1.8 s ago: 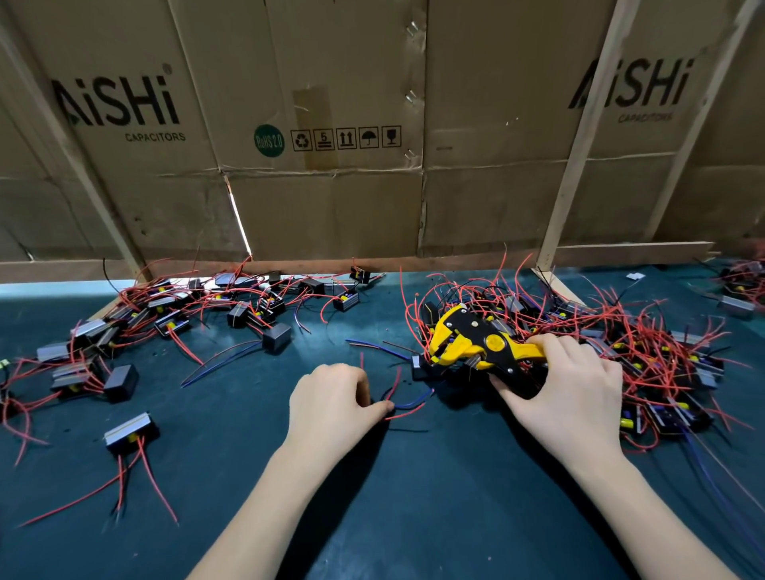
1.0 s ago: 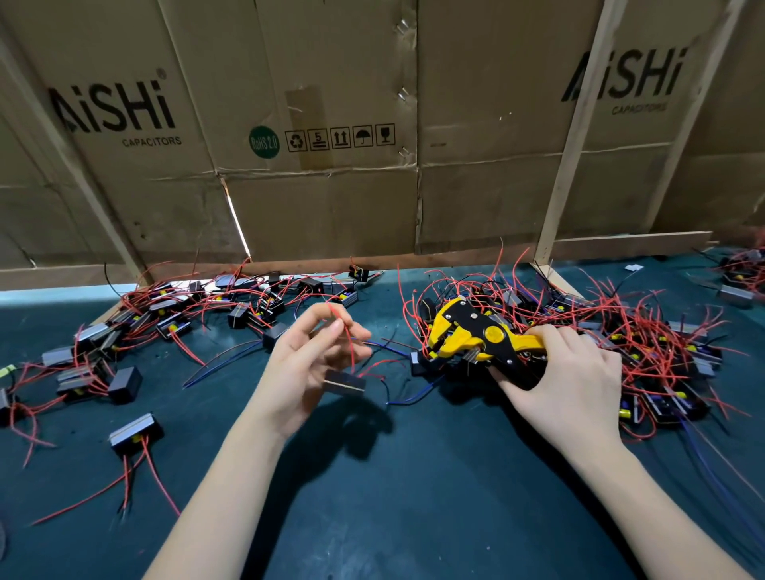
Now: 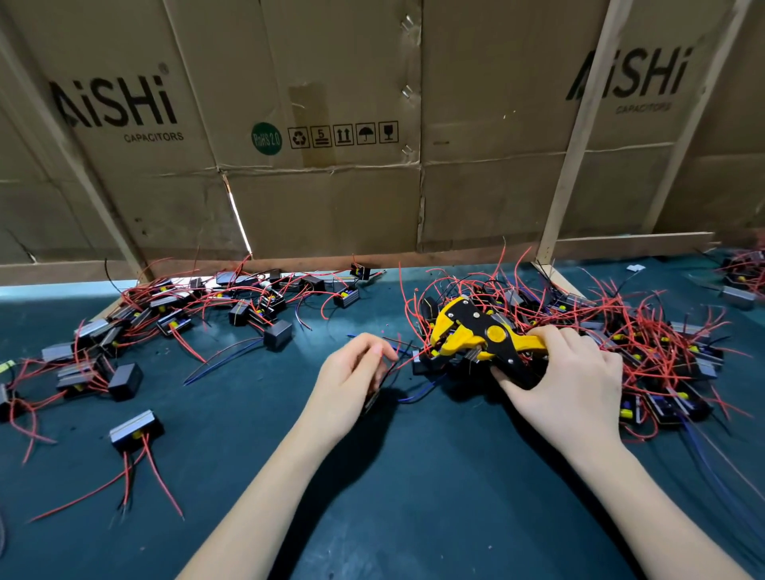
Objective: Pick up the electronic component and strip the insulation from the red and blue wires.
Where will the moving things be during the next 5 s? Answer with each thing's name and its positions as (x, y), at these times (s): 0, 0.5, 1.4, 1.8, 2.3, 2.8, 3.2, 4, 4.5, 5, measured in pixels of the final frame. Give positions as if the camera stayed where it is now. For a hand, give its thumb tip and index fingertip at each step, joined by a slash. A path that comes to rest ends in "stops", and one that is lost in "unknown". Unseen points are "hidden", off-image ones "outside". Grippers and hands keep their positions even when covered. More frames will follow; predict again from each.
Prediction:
yellow and black wire stripper: (486, 336) (469, 341) (461, 345) (463, 350) (477, 336) (478, 335) (499, 324) (463, 347) (462, 352) (507, 315)
black component with red wires: (371, 399) hidden hidden hidden hidden hidden (380, 410) (388, 411) (388, 412) (371, 382)
left hand: (374, 346)/(393, 364) (408, 368)/(401, 395) (407, 373)/(403, 401) (406, 375)/(411, 394) (404, 375)/(400, 360) (406, 362)/(417, 367) (406, 368)/(403, 372) (405, 372)/(402, 382) (405, 374)/(403, 383) (408, 388)/(396, 358)
right hand: (499, 371)/(536, 343) (490, 370)/(524, 341) (483, 369)/(512, 348) (484, 387)/(519, 376) (485, 360)/(526, 343) (479, 364)/(520, 353) (495, 355)/(535, 345) (477, 369)/(515, 349) (480, 382)/(519, 379) (499, 345)/(537, 328)

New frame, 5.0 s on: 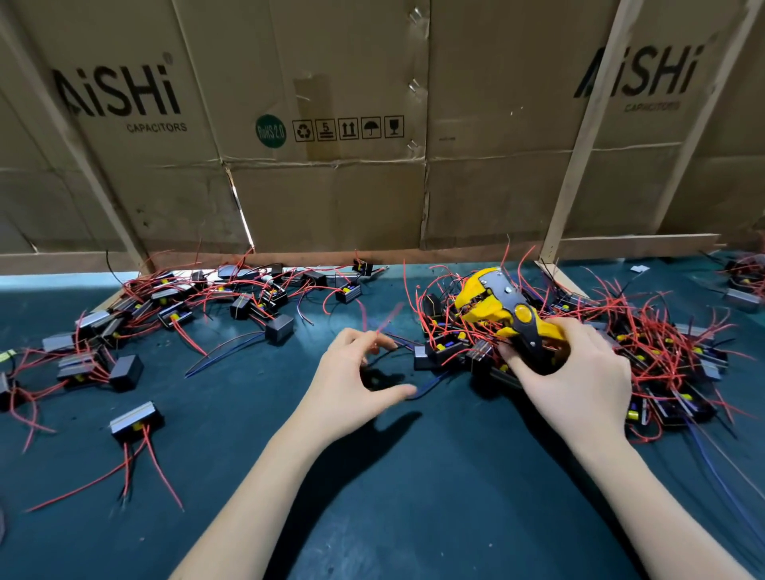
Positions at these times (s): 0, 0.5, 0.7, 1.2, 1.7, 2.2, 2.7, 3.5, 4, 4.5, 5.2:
yellow and black wire stripper: (512, 313) (560, 292) (573, 296) (588, 297) (549, 309) (470, 350) (469, 357) (497, 330) (507, 323) (477, 335) (494, 324)
black component with red wires: (373, 378) (399, 345) stops
black component with long red wires: (135, 422) (135, 422) (193, 415) (325, 400) (370, 339) (387, 400) (393, 420) (396, 431) (397, 420) (416, 379) (450, 393)
left hand: (410, 384)/(398, 354) (262, 346)/(245, 324) (188, 382)/(161, 366) (334, 388)/(331, 384) (371, 343)/(381, 329) (391, 390)/(398, 380) (388, 402)/(406, 403) (401, 421)/(407, 407) (404, 396)/(404, 394) (407, 354)/(405, 358) (446, 373)/(445, 370)
right hand: (503, 343)/(541, 327) (529, 327)/(534, 327) (536, 324)/(537, 325) (540, 319)/(542, 320) (505, 342)/(509, 339) (451, 395)/(448, 400) (453, 415)/(432, 375) (468, 369)/(467, 375) (486, 366)/(469, 364) (442, 376)/(445, 384) (449, 375)/(452, 377)

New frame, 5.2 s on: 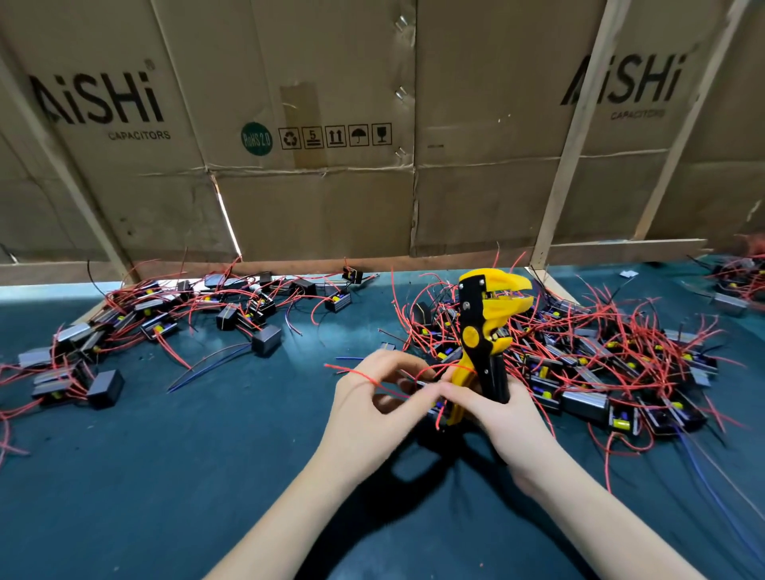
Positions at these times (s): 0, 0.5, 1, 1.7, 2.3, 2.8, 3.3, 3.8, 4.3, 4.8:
yellow and black wire stripper: (483, 335) (446, 353) (472, 339) (543, 316) (522, 319) (480, 338) (477, 341) (479, 344) (470, 353) (466, 360)
black component with long red wires: (438, 408) (418, 397) (406, 430) (406, 430) (393, 413) (389, 430) (399, 416) (391, 430) (398, 450) (391, 453)
left hand: (434, 386)/(433, 383) (375, 367)/(390, 361) (395, 360)/(346, 349) (361, 404)/(383, 403) (400, 431)/(410, 416) (393, 396)/(391, 386) (392, 375)/(390, 379) (407, 377)/(406, 388) (405, 386)/(407, 399) (403, 389)/(404, 389)
right hand: (438, 388)/(441, 389) (410, 416)/(426, 405) (440, 380)/(449, 386) (503, 348)/(483, 361) (477, 362)/(480, 369) (471, 378)/(490, 371) (478, 373)/(507, 349) (495, 383)/(536, 357) (488, 387)/(527, 366) (488, 393)/(526, 377)

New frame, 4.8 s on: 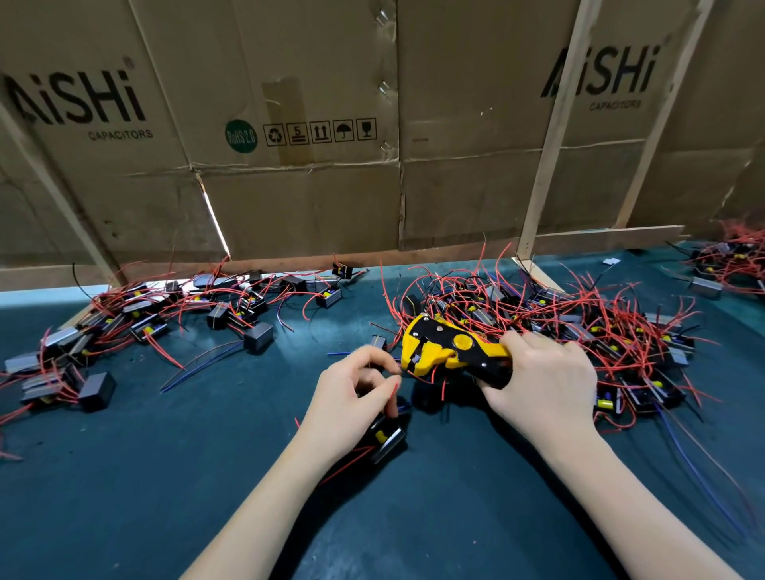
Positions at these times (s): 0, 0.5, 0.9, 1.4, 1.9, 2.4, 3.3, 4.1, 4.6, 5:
yellow and black wire stripper: (455, 349) (475, 333) (459, 341) (451, 351) (479, 328) (474, 331) (470, 338) stops
black component with long red wires: (385, 441) (374, 444) (372, 428) (371, 430) (368, 421) (409, 388) stops
black component with red and blue wires: (258, 337) (258, 337) (258, 337) (258, 337) (258, 337) (258, 337) (267, 353) (307, 396) (345, 394) (334, 411)
left hand: (395, 378)/(395, 379) (390, 399)/(403, 416) (399, 381)/(393, 410) (399, 379)/(396, 407) (376, 364)/(385, 369) (237, 354)/(219, 313) (280, 352)/(270, 344) (327, 361)/(306, 373) (350, 357)/(331, 380) (336, 379)/(334, 384)
right hand: (478, 379)/(514, 363) (491, 365)/(529, 338) (479, 367)/(514, 337) (474, 379)/(507, 363) (484, 356)/(523, 332) (482, 358)/(516, 335) (481, 368)/(513, 341) stops

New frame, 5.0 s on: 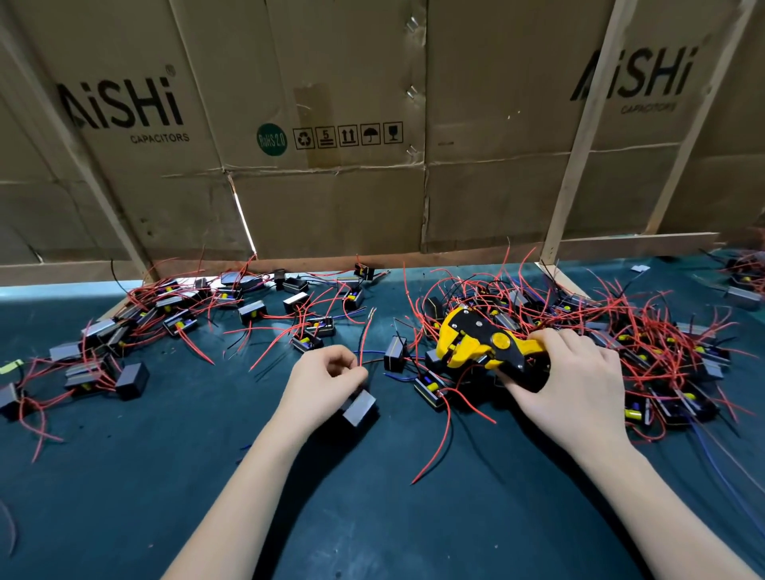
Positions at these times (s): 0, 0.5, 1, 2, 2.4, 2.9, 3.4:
yellow and black wire stripper: (491, 343) (494, 339) (486, 334) (473, 349) (494, 339) (487, 340) (482, 341)
black component with red and blue wires: (357, 409) (371, 410) (390, 443) (382, 452) (389, 430) (395, 436) (397, 440)
left hand: (358, 378)/(357, 383) (374, 341)/(385, 336) (431, 375)/(427, 390) (415, 379)/(408, 392) (417, 361)/(421, 384) (414, 359)/(424, 382) (420, 366)/(416, 384)
right hand: (500, 374)/(534, 348) (500, 368)/(534, 347) (494, 369)/(539, 341) (493, 364)/(532, 374) (504, 369)/(543, 345) (498, 367)/(533, 345) (501, 373)/(536, 347)

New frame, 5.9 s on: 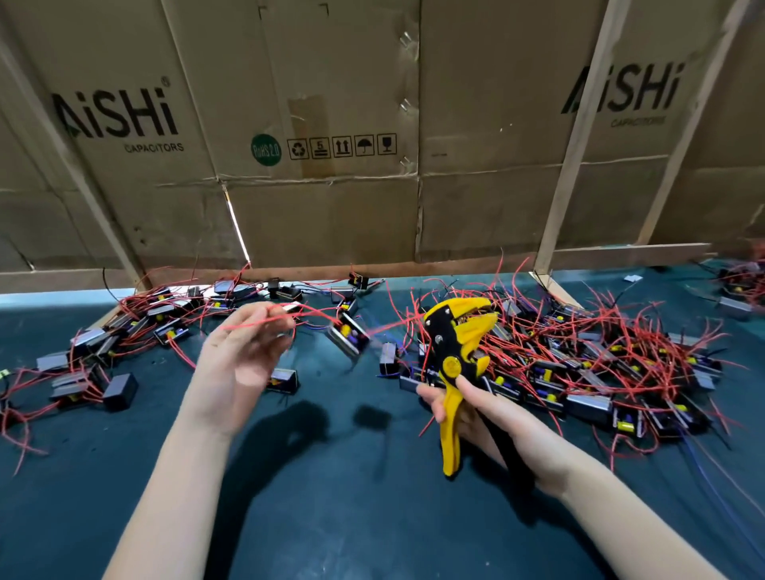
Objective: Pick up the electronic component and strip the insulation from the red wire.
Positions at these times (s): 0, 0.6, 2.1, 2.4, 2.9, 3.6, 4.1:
yellow and black wire stripper: (460, 365) (502, 333) (475, 363) (473, 363) (472, 364) (494, 344) (471, 359)
black component with red wires: (348, 336) (366, 448) (379, 436) (381, 438) (382, 440) (390, 433) (389, 419)
left hand: (273, 319)/(289, 318) (302, 342)/(309, 336) (397, 409)/(396, 417) (400, 410)/(397, 420) (400, 413)/(400, 418) (399, 426)/(406, 423) (411, 396)/(404, 425)
right hand: (461, 374)/(438, 409) (477, 354)/(463, 376) (495, 396)/(526, 359) (491, 391)/(524, 362) (491, 400)/(528, 391) (498, 373)/(534, 354) (483, 384)/(518, 362)

